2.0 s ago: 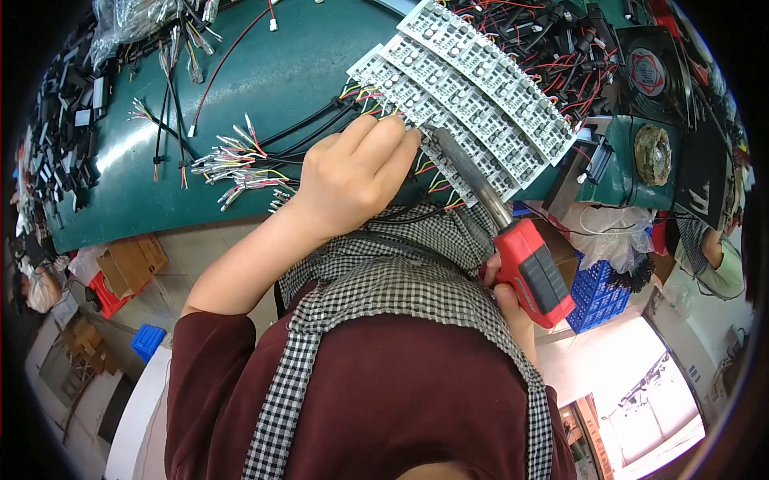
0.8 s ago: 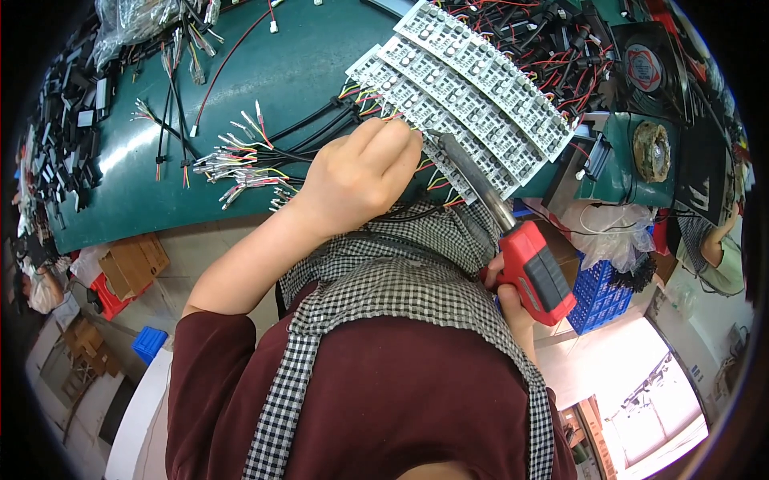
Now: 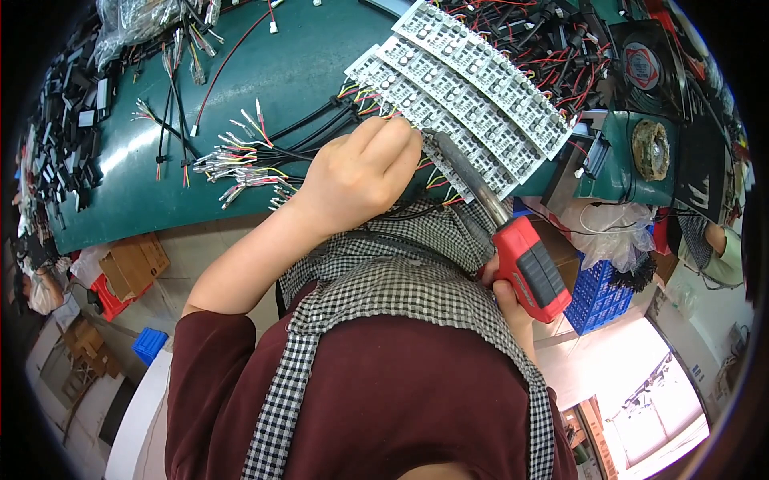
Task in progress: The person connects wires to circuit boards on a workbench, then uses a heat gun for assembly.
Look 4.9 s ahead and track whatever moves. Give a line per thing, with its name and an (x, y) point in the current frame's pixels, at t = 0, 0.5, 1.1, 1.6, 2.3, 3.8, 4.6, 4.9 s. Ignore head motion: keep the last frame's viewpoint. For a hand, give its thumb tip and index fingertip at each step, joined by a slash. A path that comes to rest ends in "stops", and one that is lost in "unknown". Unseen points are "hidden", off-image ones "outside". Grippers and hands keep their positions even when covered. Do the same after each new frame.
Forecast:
red soldering gun: (523, 254) (534, 259) (553, 257) (555, 261) (572, 229) (577, 218) (547, 270) (536, 261)
black cable with coloured wire ends: (288, 194) (288, 192) (300, 180) stops
black cable with coloured wire ends: (180, 115) (180, 115) (178, 113) (177, 112) (408, 234) (403, 222) (298, 201) (297, 201)
left hand: (398, 152)/(408, 134) (398, 161)/(402, 145) (194, 115)/(212, 87) (187, 159)/(184, 142) (460, 247)/(466, 225) (441, 214)/(443, 209) (407, 156)/(412, 148) (408, 158)/(411, 149)
right hand: (477, 282)/(503, 239) (483, 295)/(501, 239) (529, 284)/(528, 238) (527, 292)/(530, 241) (484, 258)/(528, 211) (493, 251)/(540, 199) (503, 301)/(506, 254) (503, 294)/(492, 266)

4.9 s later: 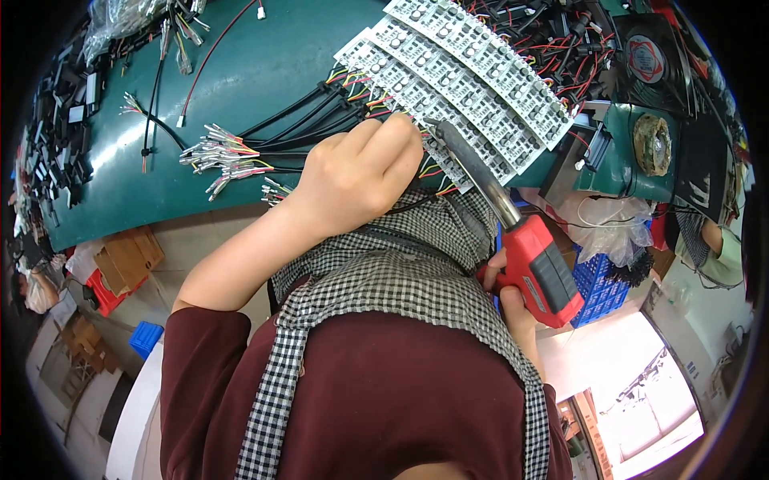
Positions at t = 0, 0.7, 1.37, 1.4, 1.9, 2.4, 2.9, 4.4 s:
black cable with coloured wire ends: (285, 193) (284, 193) (284, 194) (284, 194) (296, 197) stops
left hand: (402, 147)/(405, 138) (400, 149)/(403, 140) (402, 149)/(403, 141) (402, 149)/(402, 141) (406, 149)/(412, 134) (405, 152)/(408, 138) (405, 153)/(408, 141) (405, 160)/(422, 131)
right hand: (500, 290)/(489, 260) (496, 291)/(497, 238) (501, 292)/(509, 235) (506, 291)/(512, 234) (498, 295)/(510, 232) (487, 288)/(492, 252) (496, 294)/(511, 236) (471, 292)/(503, 240)

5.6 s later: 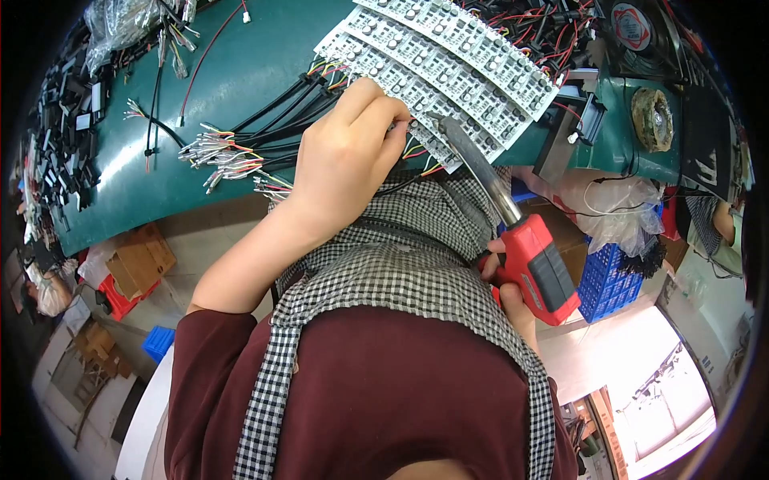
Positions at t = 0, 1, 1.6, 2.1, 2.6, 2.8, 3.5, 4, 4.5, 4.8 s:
red soldering gun: (532, 256) (526, 253) (539, 255) (555, 254) (562, 245) (561, 244) (562, 248) (569, 260) (582, 258) (578, 203)
black cable with coloured wire ends: (290, 191) (299, 197) (302, 195) (319, 189) (337, 166) stops
black cable with coloured wire ends: (153, 103) (153, 103) (153, 103) (153, 103) (153, 103) (153, 103) (154, 92) (129, 64) (215, 80) (408, 220)
left hand: (401, 129)/(401, 122) (398, 126)/(401, 119) (404, 126)/(405, 119) (411, 137)/(406, 133) (334, 108)/(332, 88) (132, 130)/(135, 111) (147, 136)/(153, 118) (118, 82)/(124, 71) (211, 93)/(228, 69) (450, 232)/(466, 218)
right hand: (492, 289)/(507, 226) (476, 280)/(516, 224) (497, 281)/(509, 229) (524, 288)/(520, 234) (529, 279)/(534, 226) (533, 275)/(538, 223) (536, 277)/(538, 226) (538, 293)/(539, 236) (530, 278)/(549, 233) (482, 229)/(529, 185)

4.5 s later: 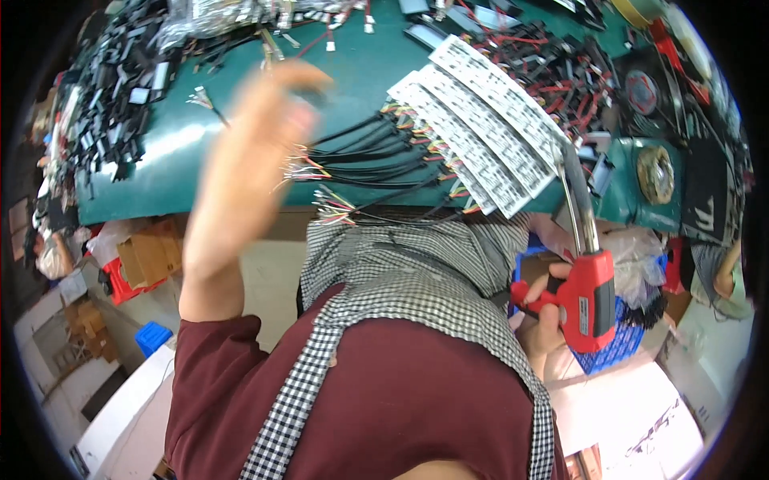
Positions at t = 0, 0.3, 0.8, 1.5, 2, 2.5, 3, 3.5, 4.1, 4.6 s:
red soldering gun: (589, 288) (586, 238) (584, 235) (584, 230) (579, 225) (576, 223) (576, 218) (576, 216) (580, 275) (560, 290)
black cable with coloured wire ends: (306, 96) (444, 247) (454, 245) (458, 240) (452, 233) (451, 236) (449, 240) (455, 233) (340, 214) (352, 212)
left hand: (302, 107)/(317, 90) (481, 257)/(494, 248) (493, 253)/(494, 247) (490, 241)/(493, 251) (487, 240)/(489, 231) (484, 239)/(481, 238) (486, 243)/(480, 238) (494, 240)/(487, 234) (427, 205)/(449, 185) (446, 181)/(452, 171)
right hand: (543, 305)/(561, 267) (506, 259)/(547, 223) (503, 253)/(544, 218) (502, 254)/(542, 216) (509, 247)/(537, 213) (507, 248)/(534, 210) (506, 244)/(534, 207) (500, 248)/(537, 208) (546, 306)/(544, 255) (523, 324)/(527, 273)

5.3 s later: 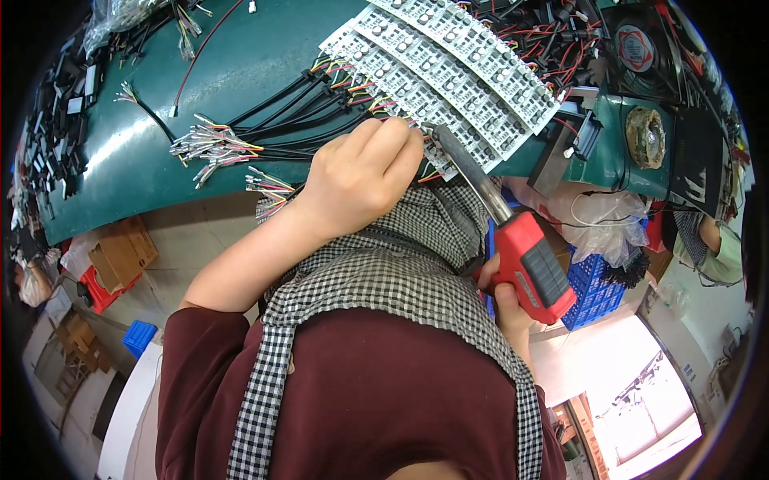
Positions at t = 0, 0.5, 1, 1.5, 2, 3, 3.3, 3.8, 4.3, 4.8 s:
red soldering gun: (526, 253) (549, 258) (540, 252) (548, 268) (535, 270) (521, 261) (534, 273) (540, 282) (529, 272) (520, 270)
right hand: (486, 285)/(494, 246) (520, 297)/(512, 240) (499, 286)/(507, 240) (514, 307)/(516, 243) (498, 305)/(506, 248) (478, 295)/(499, 245) (487, 300)/(505, 250) (505, 306)/(501, 262) (485, 302)/(506, 248) (470, 298)/(500, 251)

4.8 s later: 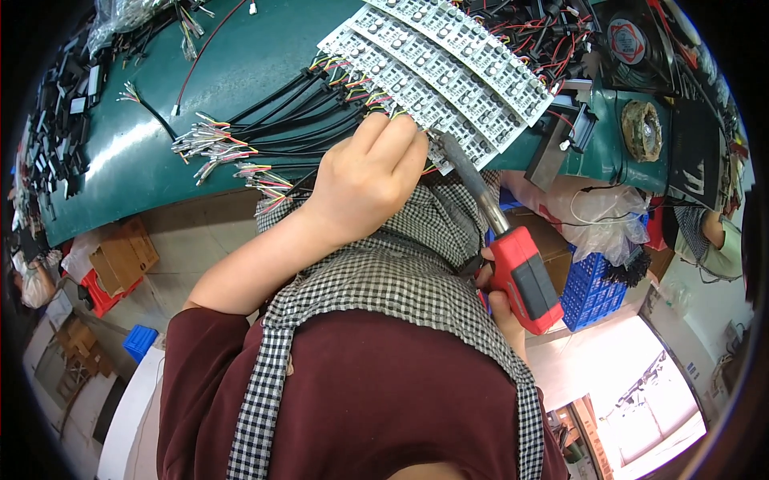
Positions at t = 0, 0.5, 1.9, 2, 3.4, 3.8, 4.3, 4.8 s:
red soldering gun: (520, 266) (526, 270) (525, 264) (525, 264) (559, 270) (558, 267) (585, 219) (589, 202)
black cable with coloured wire ends: (305, 180) (303, 180) (303, 181) (302, 182) (336, 160) stops
black cable with coloured wire ends: (157, 116) (157, 116) (157, 116) (157, 116) (157, 116) (144, 125) (400, 207) (422, 219)
left hand: (402, 155)/(420, 134) (403, 156)/(422, 136) (400, 156)/(419, 131) (399, 158)/(419, 131) (254, 114)/(272, 92) (148, 148)/(151, 137) (430, 219)/(444, 211) (455, 221)/(476, 204)
right hand: (471, 295)/(500, 248) (477, 296)/(499, 254) (476, 286)/(496, 250) (474, 282)/(495, 249) (532, 302)/(540, 246) (533, 302)/(534, 243) (482, 240)/(531, 197) (509, 216)/(548, 183)

